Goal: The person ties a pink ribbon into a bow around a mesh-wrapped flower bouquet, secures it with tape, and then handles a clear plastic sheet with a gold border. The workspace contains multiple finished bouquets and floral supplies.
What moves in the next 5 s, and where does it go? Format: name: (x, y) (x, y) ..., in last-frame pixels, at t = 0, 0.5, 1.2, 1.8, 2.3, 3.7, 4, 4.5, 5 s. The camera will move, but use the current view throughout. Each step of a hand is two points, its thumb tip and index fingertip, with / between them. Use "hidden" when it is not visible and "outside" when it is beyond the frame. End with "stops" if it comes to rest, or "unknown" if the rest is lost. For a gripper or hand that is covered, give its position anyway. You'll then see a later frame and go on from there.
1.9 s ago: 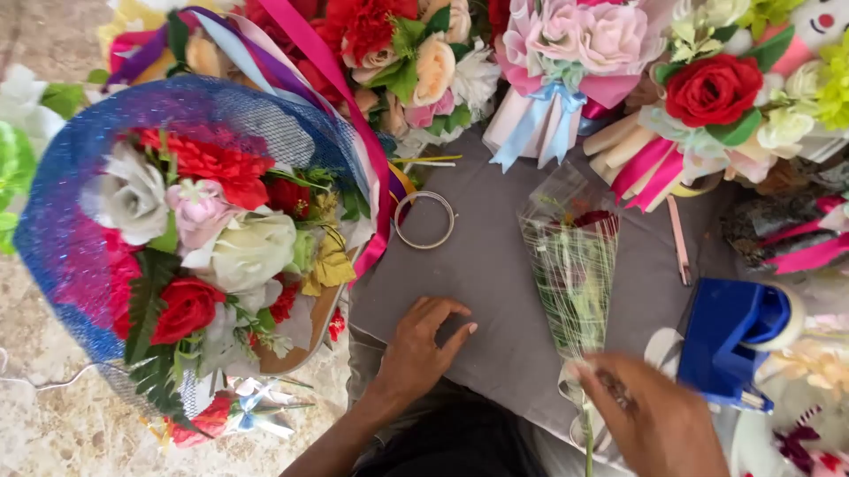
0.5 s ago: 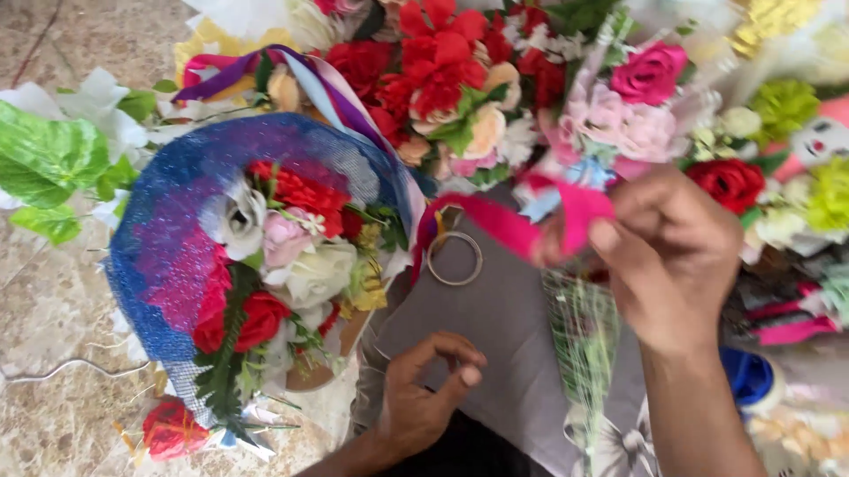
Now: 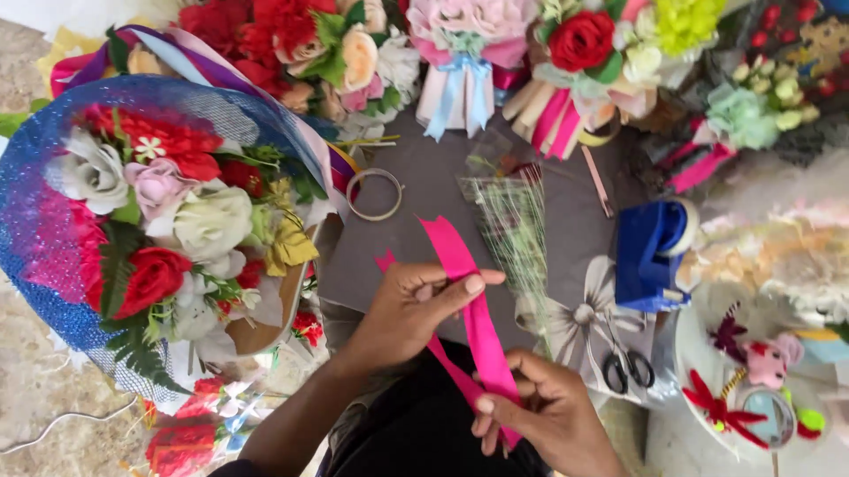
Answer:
pink satin ribbon: (488, 355) (543, 378) (532, 382) (552, 361) (547, 347) (531, 338) stops
left hand: (479, 281)/(501, 272) (537, 287)/(546, 268) (561, 372)/(548, 382) (534, 294)/(555, 357) (575, 305)/(577, 324) (585, 245)/(589, 244) (571, 240)/(576, 241) (565, 240)/(572, 242) (539, 254)/(553, 259)

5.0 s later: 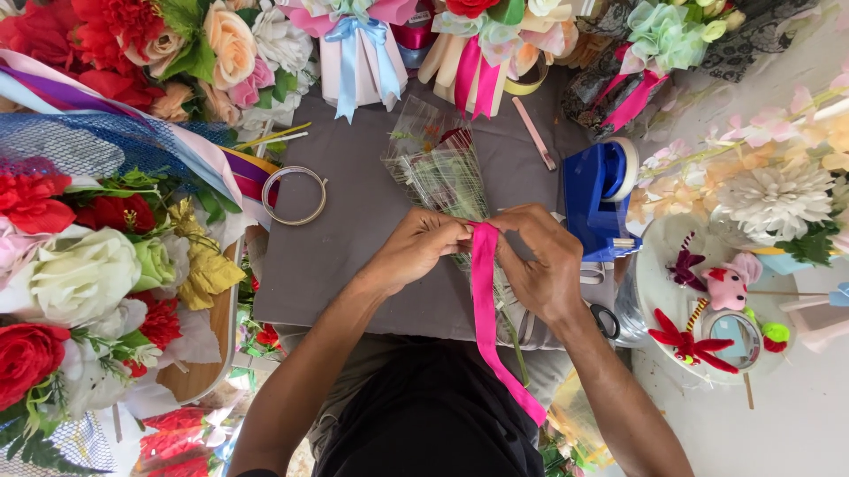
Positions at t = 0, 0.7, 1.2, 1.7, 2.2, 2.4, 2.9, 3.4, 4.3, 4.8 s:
pink satin ribbon: (484, 318) (503, 310) (513, 261) (457, 296) (450, 281) (456, 278) (456, 282) (466, 295) (465, 264) (468, 293)
left hand: (472, 231)/(489, 233) (475, 251)/(487, 256) (461, 274)/(480, 285) (450, 242)/(482, 254) (463, 257)/(469, 222) (473, 252)/(462, 191) (473, 231)/(465, 175) (461, 200)/(442, 139) (482, 232)/(465, 161) (473, 229)/(459, 174)
right hand: (490, 227)/(486, 227) (493, 227)/(488, 243) (542, 242)/(555, 192) (457, 279)/(449, 284) (437, 290)/(434, 308) (452, 300)/(441, 309) (456, 336)/(442, 344) (535, 464)/(534, 472) (459, 275)/(451, 287) (473, 333)/(461, 342)

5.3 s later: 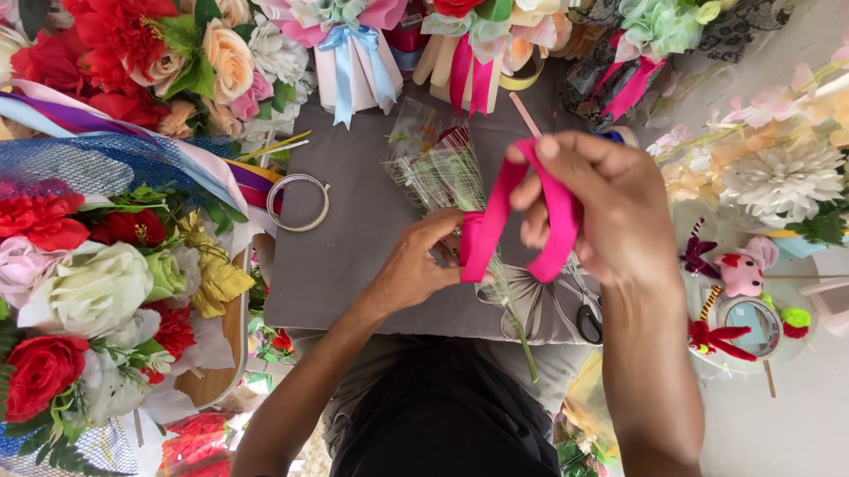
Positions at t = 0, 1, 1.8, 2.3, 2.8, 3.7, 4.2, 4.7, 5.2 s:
pink satin ribbon: (501, 199) (483, 254) (433, 225) (451, 213) (444, 226) (476, 229) (476, 236) (447, 245) (461, 255)
left hand: (491, 282)/(486, 227) (505, 316)/(496, 248) (469, 260)/(447, 176) (482, 235)/(463, 161) (470, 216)/(447, 151) (496, 277)/(488, 223) (499, 288)/(484, 234) (469, 258)/(458, 206) (489, 283)/(479, 227)
right hand: (538, 147)/(513, 158) (470, 159)/(463, 174) (445, 236)/(435, 231) (454, 254)/(450, 258) (457, 290)/(454, 301) (484, 154)/(477, 168) (479, 165)/(473, 179) (543, 231)/(549, 228) (457, 231)/(452, 224)

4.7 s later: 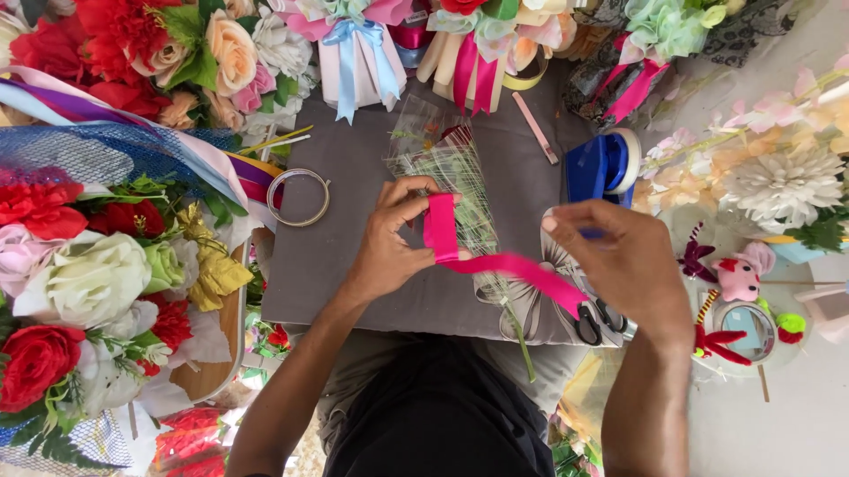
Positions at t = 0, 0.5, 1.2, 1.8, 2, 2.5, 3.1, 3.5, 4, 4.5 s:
pink satin ribbon: (447, 241) (460, 252) (451, 239) (439, 226) (446, 234) (482, 244) (479, 253) (453, 255) (441, 227) (450, 234)
left hand: (469, 255)/(459, 203) (489, 281)/(480, 224) (481, 257)/(470, 188) (464, 221)/(445, 160) (469, 222)/(451, 163) (501, 296)/(493, 240) (501, 303)/(486, 257) (478, 289)/(467, 230) (460, 245)/(444, 193) (474, 252)/(464, 222)
right hand: (544, 229)/(549, 226) (457, 228)/(452, 220) (452, 245)/(455, 253) (438, 293)/(447, 309) (446, 310)/(455, 324) (490, 164)/(487, 183) (474, 177)/(472, 191) (484, 215)/(454, 232) (491, 281)/(502, 284) (431, 285)/(439, 292)

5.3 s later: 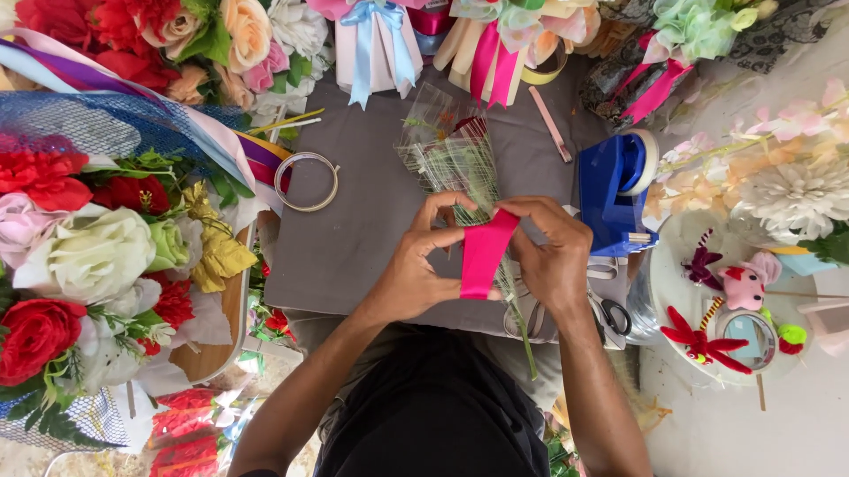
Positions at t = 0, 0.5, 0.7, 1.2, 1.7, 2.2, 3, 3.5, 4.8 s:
pink satin ribbon: (484, 252) (465, 248) (477, 256) (482, 254) (462, 238) (457, 237) (456, 247) (494, 243) (462, 231)
left hand: (499, 297)/(495, 232) (489, 277)/(484, 206) (503, 290)/(496, 230) (509, 292)/(499, 236) (492, 260)/(482, 197) (484, 234)/(471, 172) (474, 227)/(463, 176) (509, 301)/(501, 254) (481, 250)/(472, 206)
right hand: (500, 221)/(500, 212) (513, 286)/(514, 222) (464, 243)/(465, 227) (467, 227)/(472, 226) (446, 240)/(451, 241) (447, 277)/(448, 288) (470, 334)/(469, 342) (511, 170)/(506, 184) (493, 275)/(499, 274)

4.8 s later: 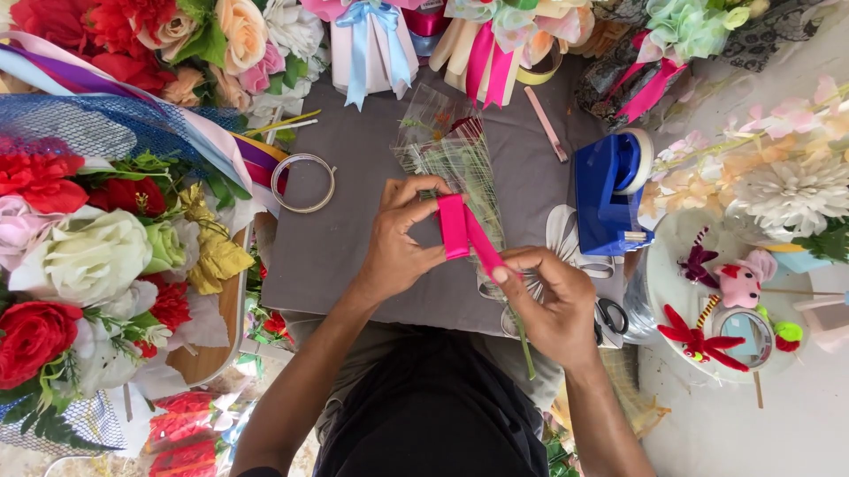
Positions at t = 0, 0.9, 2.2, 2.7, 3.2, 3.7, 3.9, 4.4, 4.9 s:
pink satin ribbon: (458, 228) (463, 238) (467, 237) (488, 220) (482, 200) (479, 189) (482, 197) (482, 199) (472, 184)
left hand: (477, 247)/(467, 203) (483, 255)/(476, 222) (491, 258)/(485, 211) (502, 241)/(496, 211) (503, 233)/(492, 211) (504, 220)/(483, 204) (502, 216)/(483, 203) (496, 212)/(483, 199) (492, 201)/(478, 184)
right hand: (489, 272)/(494, 270) (469, 264)/(477, 241) (491, 272)/(483, 260) (506, 222)/(509, 222) (483, 215)/(487, 189) (488, 188)/(485, 191) (494, 196)/(487, 191) (481, 209)/(473, 181) (486, 192)/(483, 172)

